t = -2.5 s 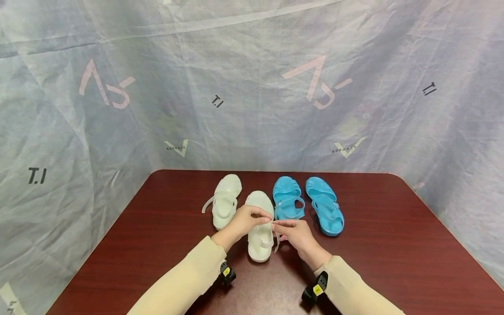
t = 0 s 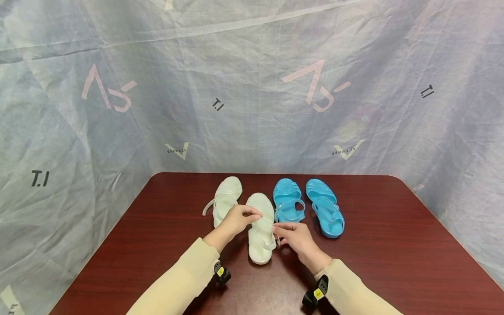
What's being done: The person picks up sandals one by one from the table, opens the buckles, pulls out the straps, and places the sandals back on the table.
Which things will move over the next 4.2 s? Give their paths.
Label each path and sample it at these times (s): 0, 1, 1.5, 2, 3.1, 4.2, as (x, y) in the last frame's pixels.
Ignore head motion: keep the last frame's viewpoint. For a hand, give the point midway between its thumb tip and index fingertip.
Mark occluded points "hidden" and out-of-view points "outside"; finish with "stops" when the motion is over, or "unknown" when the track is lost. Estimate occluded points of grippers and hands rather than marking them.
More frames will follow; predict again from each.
left hand: (261, 216) (258, 214) (256, 213) (253, 211) (248, 211) (243, 210)

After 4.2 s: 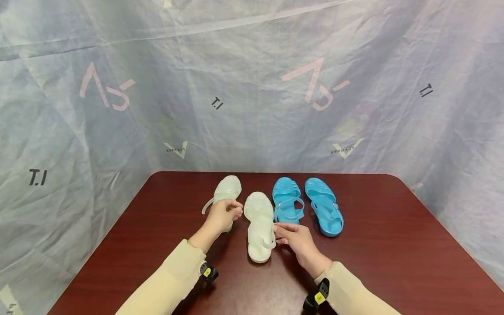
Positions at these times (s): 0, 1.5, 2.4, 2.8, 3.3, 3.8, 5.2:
left hand: (242, 209) (251, 242) (253, 245) (252, 243) (252, 241) (252, 239) (251, 236)
right hand: (275, 226) (269, 241) (269, 243) (269, 241) (269, 239) (268, 236) (268, 233)

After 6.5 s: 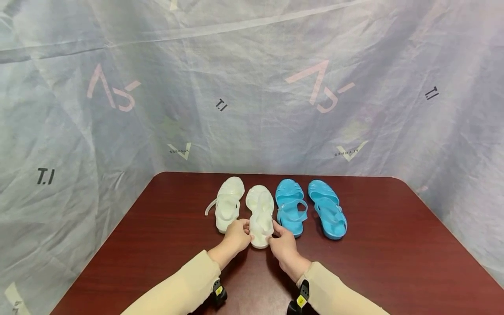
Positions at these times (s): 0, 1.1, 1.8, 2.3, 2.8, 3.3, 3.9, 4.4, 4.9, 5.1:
white sandal: (261, 217) (260, 213) (260, 210) (260, 209) (259, 207) stops
left hand: (254, 231) (253, 226) (251, 221) (250, 218) stops
right hand: (271, 229) (269, 227) (269, 223) (268, 222) (270, 220) (269, 219) stops

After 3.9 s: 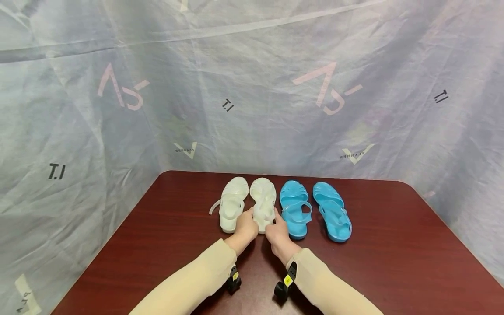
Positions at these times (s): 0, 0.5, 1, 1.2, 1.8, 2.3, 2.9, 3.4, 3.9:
left hand: (254, 214) (254, 213) (253, 214) (254, 215) (259, 205) (266, 198) (278, 197) (287, 197) (291, 201)
right hand: (273, 219) (273, 218) (273, 218) (273, 216) (273, 205) (280, 200) (291, 198) (300, 197) (309, 200)

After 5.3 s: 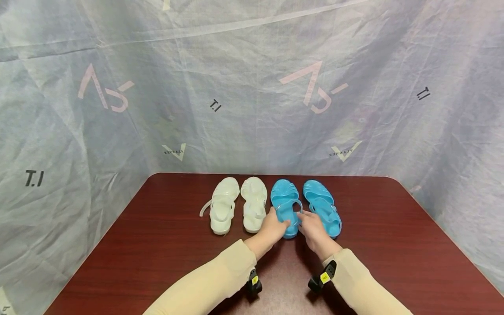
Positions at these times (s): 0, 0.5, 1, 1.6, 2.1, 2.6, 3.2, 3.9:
blue sandal: (287, 208) (286, 209) (287, 210) (289, 215) (290, 217) (291, 221) (291, 225) (291, 230)
left hand: (281, 213) (283, 214) (285, 216) (286, 219) (287, 224) (288, 227) (288, 230) (288, 235)

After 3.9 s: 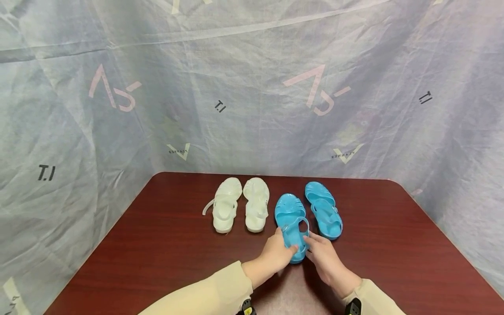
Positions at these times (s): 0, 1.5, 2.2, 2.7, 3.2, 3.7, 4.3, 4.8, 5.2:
left hand: (289, 235) (280, 237) (279, 238) (280, 237) (281, 234) (281, 231) (281, 233) (279, 238) (281, 238)

